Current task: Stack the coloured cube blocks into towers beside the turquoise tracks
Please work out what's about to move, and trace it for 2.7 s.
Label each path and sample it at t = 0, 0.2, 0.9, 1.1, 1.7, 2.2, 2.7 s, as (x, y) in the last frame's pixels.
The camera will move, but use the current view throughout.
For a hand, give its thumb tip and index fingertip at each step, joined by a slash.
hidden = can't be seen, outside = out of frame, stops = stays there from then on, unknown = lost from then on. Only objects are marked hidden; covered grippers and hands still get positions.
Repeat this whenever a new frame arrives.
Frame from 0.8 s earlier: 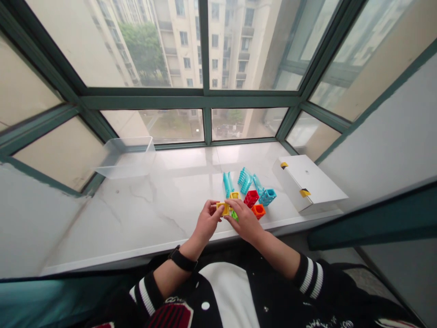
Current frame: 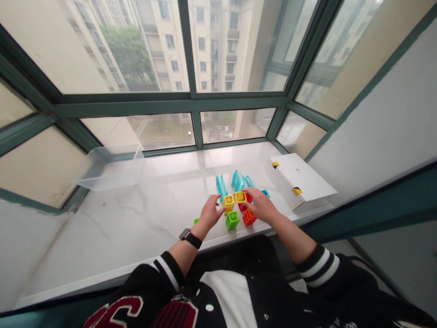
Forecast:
yellow cube block: (240, 197) (240, 196) (230, 198) stops
left hand: (225, 208)/(223, 196) (226, 207)/(224, 194) (226, 208)/(227, 197) (227, 208)/(227, 198) (225, 208)/(226, 198) (196, 231)/(195, 217) (197, 230)/(197, 220)
right hand: (246, 202)/(240, 192) (247, 201)/(241, 190) (235, 201)/(230, 191) (235, 201)/(229, 192) (235, 201)/(230, 192) (235, 200)/(230, 190) (249, 202)/(244, 190)

